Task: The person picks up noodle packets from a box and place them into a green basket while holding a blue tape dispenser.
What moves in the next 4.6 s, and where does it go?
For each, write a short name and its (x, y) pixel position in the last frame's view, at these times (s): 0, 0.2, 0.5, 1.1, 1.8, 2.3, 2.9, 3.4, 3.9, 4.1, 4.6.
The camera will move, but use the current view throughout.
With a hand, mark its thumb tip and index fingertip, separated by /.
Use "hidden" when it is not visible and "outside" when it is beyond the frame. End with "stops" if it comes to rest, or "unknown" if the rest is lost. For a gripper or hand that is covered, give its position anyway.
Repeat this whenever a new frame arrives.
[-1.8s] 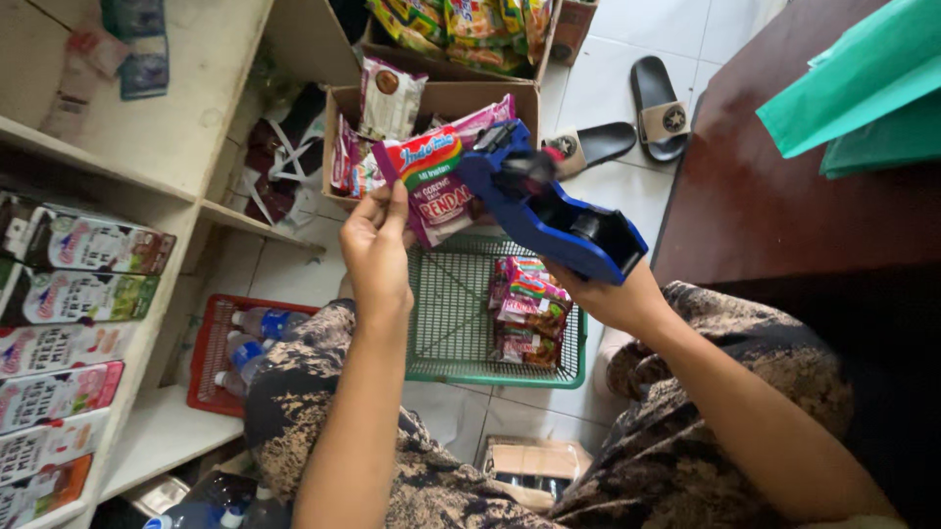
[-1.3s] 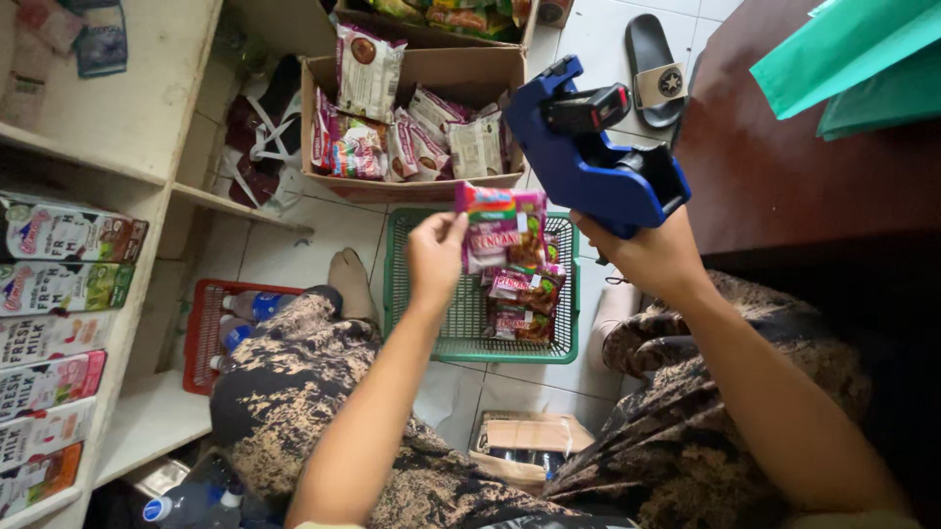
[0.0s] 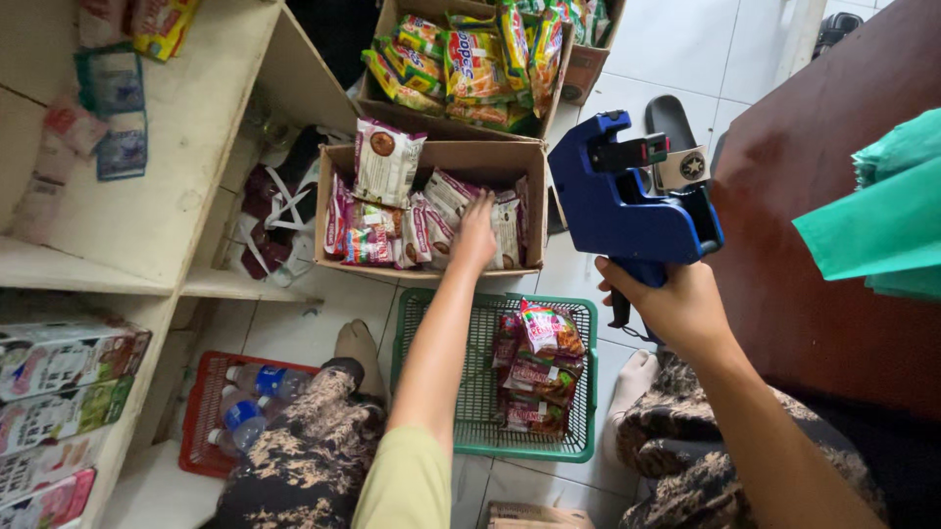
blue price label gun (tape dispenser): (629, 198) (625, 204) (630, 203) (636, 215) (689, 202) (659, 202) (561, 244) (665, 204) (667, 207) (661, 201) (668, 223)
purple Indomie noodle packet: (506, 231) (500, 236) (488, 236) (553, 345) (548, 309) (516, 311) (517, 348) (536, 275) (512, 283) (522, 294) (454, 275)
left hand: (494, 225)/(490, 191) (479, 233)/(485, 212) (460, 231)/(470, 214) (504, 356)/(499, 353) (448, 303)/(466, 255) (450, 274)/(459, 269) (520, 330)/(528, 317) (462, 289)/(458, 268) (464, 293)/(467, 275) (473, 297)/(476, 278) (392, 267)/(410, 267)
right hand: (602, 265)/(611, 257) (601, 266)/(609, 260) (604, 267)/(614, 265) (632, 264)/(605, 261) (616, 283)/(620, 253) (594, 303)/(603, 271) (532, 337)/(541, 295) (601, 273)/(597, 253) (603, 284)/(602, 267) (598, 293)/(601, 268) (609, 301)/(598, 283)

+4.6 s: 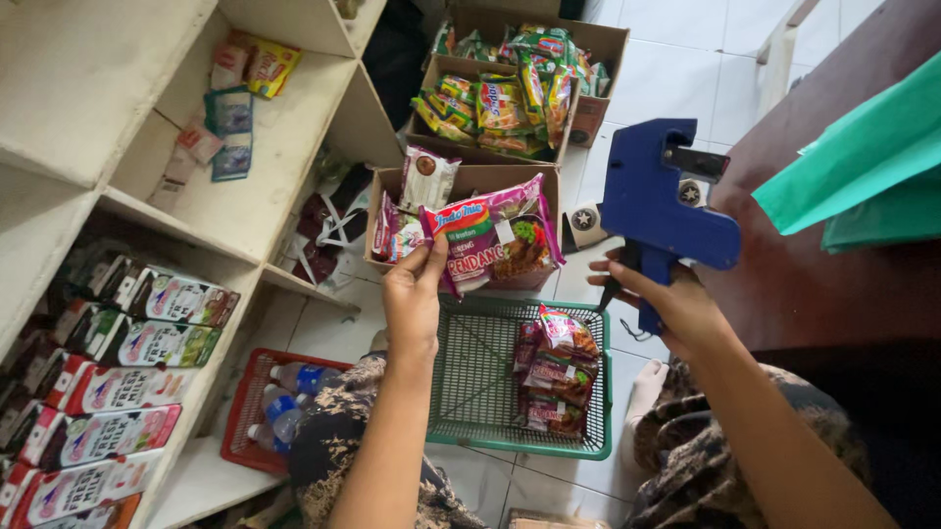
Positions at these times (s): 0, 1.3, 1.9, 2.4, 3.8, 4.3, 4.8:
blue price label gun (tape dispenser): (662, 201) (607, 244) (666, 207) (661, 173) (638, 178) (629, 176) (639, 174)
purple Indomie noodle packet: (493, 235) (528, 285) (569, 360) stops
purple Indomie noodle packet: (485, 214) (485, 214) (485, 214) (485, 214) (539, 265) (551, 284) (550, 274)
left hand: (440, 242)/(453, 245) (497, 282)/(499, 292) (521, 299)/(516, 279) (506, 238)/(490, 204) (500, 261)/(499, 247) (507, 265)/(509, 247) (490, 239)/(500, 243)
right hand: (617, 267)/(609, 258) (593, 301)/(599, 284) (635, 257)/(644, 250) (635, 235)/(637, 239) (609, 243)/(612, 243) stops

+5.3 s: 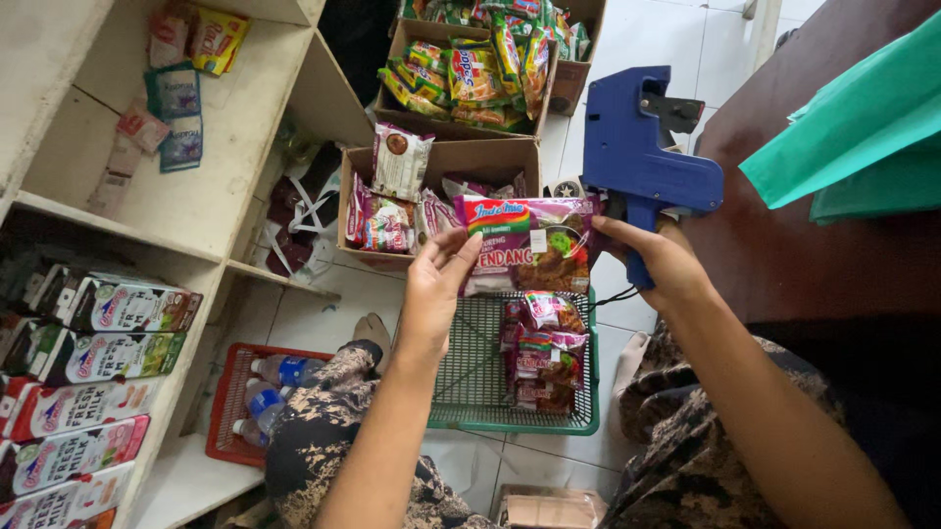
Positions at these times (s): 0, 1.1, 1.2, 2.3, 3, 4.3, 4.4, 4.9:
blue price label gun (tape dispenser): (644, 151) (624, 161) (629, 157) (640, 151) (569, 231) (652, 179) (655, 170) (625, 145)
purple Indomie noodle packet: (526, 244) (519, 237) (522, 235) (523, 228) (459, 202) (554, 312) stops
left hand: (474, 240)/(468, 225) (457, 238)/(459, 238) (453, 237)/(456, 238) (467, 236)/(476, 234) (424, 222)/(435, 219) (497, 277)/(483, 261) (486, 266)/(474, 246) (459, 229)/(445, 205)
right hand: (601, 225)/(603, 206) (587, 239)/(591, 220) (590, 239)/(598, 221) (599, 234)/(606, 215) (557, 289)/(564, 277) (627, 248)/(632, 241) (630, 236)/(636, 228) (608, 207)/(612, 208)

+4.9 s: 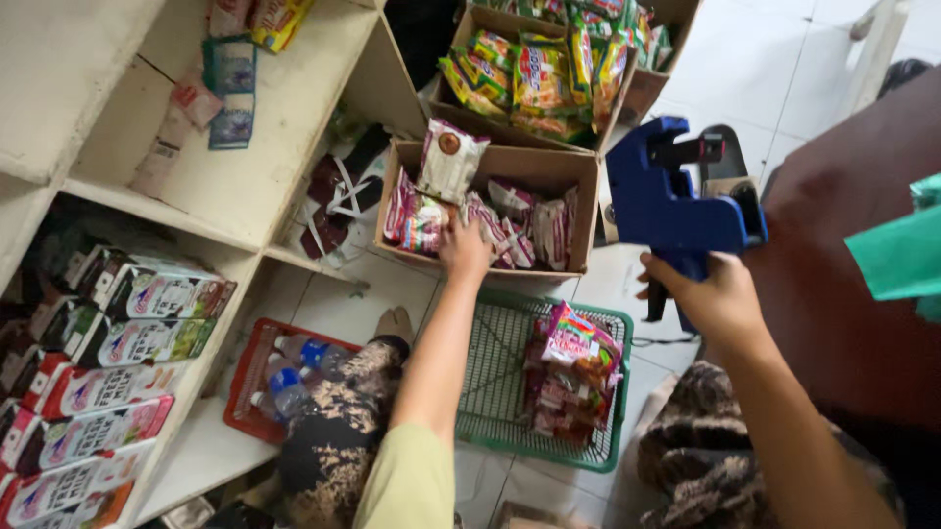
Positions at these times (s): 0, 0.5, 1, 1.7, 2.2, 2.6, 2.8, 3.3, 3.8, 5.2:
blue price label gun (tape dispenser): (676, 198) (678, 203) (679, 218) (659, 197) (669, 196) (675, 199) (680, 201) (672, 213) (681, 206) (613, 273)
purple Indomie noodle packet: (479, 223) (456, 216) (483, 299) (556, 320) (549, 307) (550, 305) (545, 294) (556, 278) (553, 272) (526, 290)
left hand: (486, 243)/(476, 216) (454, 227)/(450, 199) (445, 270)/(428, 229) (508, 272)/(526, 259) (485, 253)/(491, 263) (480, 252)/(490, 256) (473, 251)/(482, 254) (498, 268)/(505, 245) (492, 261)/(501, 256) (490, 272)/(497, 272)
right hand: (647, 260)/(651, 261) (648, 260)/(652, 264) (643, 277)/(644, 270) (619, 275)/(622, 258) (623, 268)/(626, 256) (627, 265)/(627, 255) (627, 272)/(629, 255) (620, 286)/(622, 266) (624, 282)/(626, 267) (596, 335)/(615, 301)

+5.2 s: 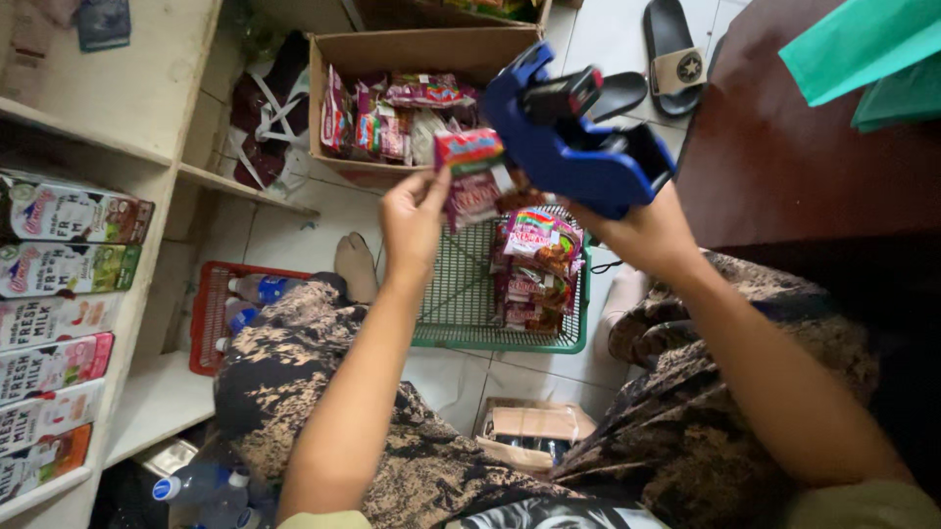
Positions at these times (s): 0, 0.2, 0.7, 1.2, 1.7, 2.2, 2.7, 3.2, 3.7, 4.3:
blue price label gun (tape dispenser): (573, 140) (607, 125) (634, 93) (631, 52) (615, 59) (611, 61) (604, 66) (634, 37) (646, 38) (647, 31)
purple Indomie noodle packet: (485, 176) (532, 244) (526, 339) stops
purple Indomie noodle packet: (428, 93) (428, 93) (428, 93) (428, 93) (428, 93) (445, 104) (499, 134) (520, 139) (518, 134) (495, 122)
left hand: (446, 172)/(454, 173) (492, 237)/(490, 245) (478, 225)/(473, 210) (468, 160)/(458, 126) (457, 130)/(457, 93) (421, 70)/(426, 67) (435, 123)/(450, 137) (431, 112)/(452, 97) (461, 145)/(465, 133) (441, 133)/(439, 136)
right hand: (563, 210)/(579, 172) (591, 190)/(604, 177) (609, 168)/(619, 158) (602, 130)/(608, 130) (593, 126)/(600, 125) (589, 132)/(593, 136) (583, 139)/(589, 142) (588, 135)/(585, 128) (593, 131)/(595, 120) (598, 128)/(597, 116)

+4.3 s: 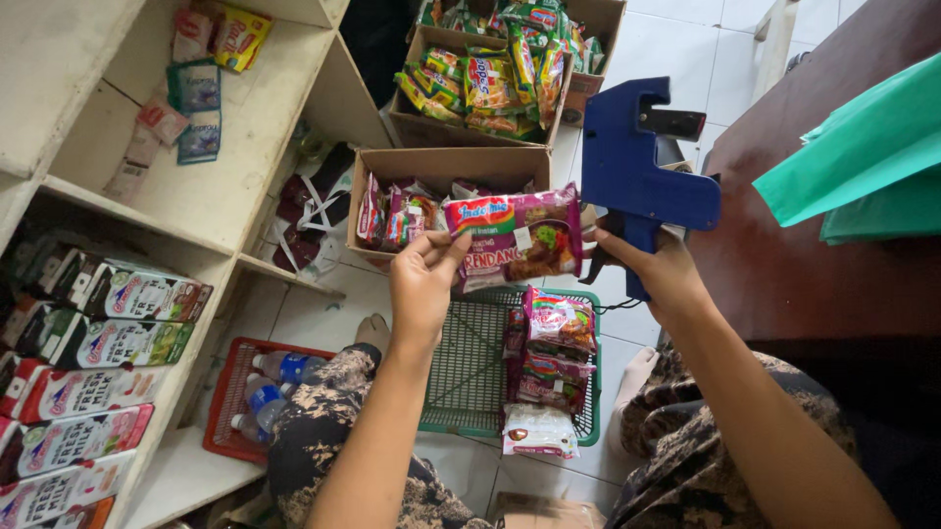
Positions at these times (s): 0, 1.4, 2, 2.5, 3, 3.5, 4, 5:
blue price label gun (tape dispenser): (641, 165) (563, 241) (607, 219) (635, 161) (638, 143) (644, 148) (636, 160) (569, 177)
purple Indomie noodle packet: (513, 237) (472, 242) (491, 367) (466, 366) stops
purple Indomie noodle packet: (516, 218) (516, 218) (516, 218) (516, 218) (516, 218) (507, 190) (529, 236) (522, 285)
left hand: (466, 239)/(463, 241) (443, 243)/(441, 249) (480, 365)/(472, 354) (483, 260)/(478, 233) (523, 212)/(520, 178) (501, 184)/(494, 183) (449, 236)/(470, 229) (502, 224)/(516, 222)
right hand: (602, 239)/(602, 227) (562, 298)/(570, 277) (590, 276)/(603, 262) (608, 221)/(616, 215) (607, 201)/(611, 207) (616, 206)/(620, 214) (608, 224)/(609, 222) (558, 262)/(563, 237)

